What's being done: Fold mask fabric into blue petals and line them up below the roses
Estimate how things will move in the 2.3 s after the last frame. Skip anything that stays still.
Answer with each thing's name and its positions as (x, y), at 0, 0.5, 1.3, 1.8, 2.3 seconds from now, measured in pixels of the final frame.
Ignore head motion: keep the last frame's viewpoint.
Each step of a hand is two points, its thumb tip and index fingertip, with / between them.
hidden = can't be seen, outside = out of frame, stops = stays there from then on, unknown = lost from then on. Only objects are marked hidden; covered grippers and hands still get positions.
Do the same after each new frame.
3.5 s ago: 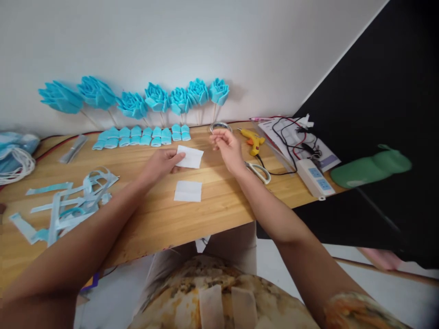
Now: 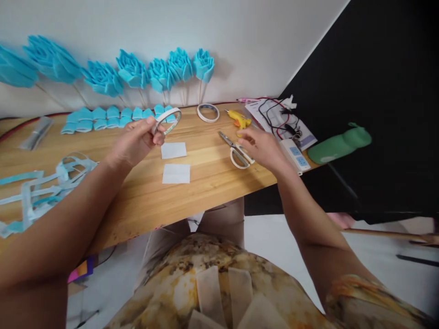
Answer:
thin white tape roll: (167, 122) (164, 120) (169, 126) (176, 130) (207, 102)
white-handled scissors: (237, 152) (233, 138) (219, 153) stops
left hand: (153, 113)/(160, 130) (154, 111)/(163, 129) (164, 125)/(173, 138) (171, 132)/(176, 145) (162, 125)/(167, 119)
right hand: (237, 139)/(234, 136) (228, 143)/(226, 134) (216, 139)/(212, 135) (196, 131)/(184, 122) (210, 112)/(209, 116)

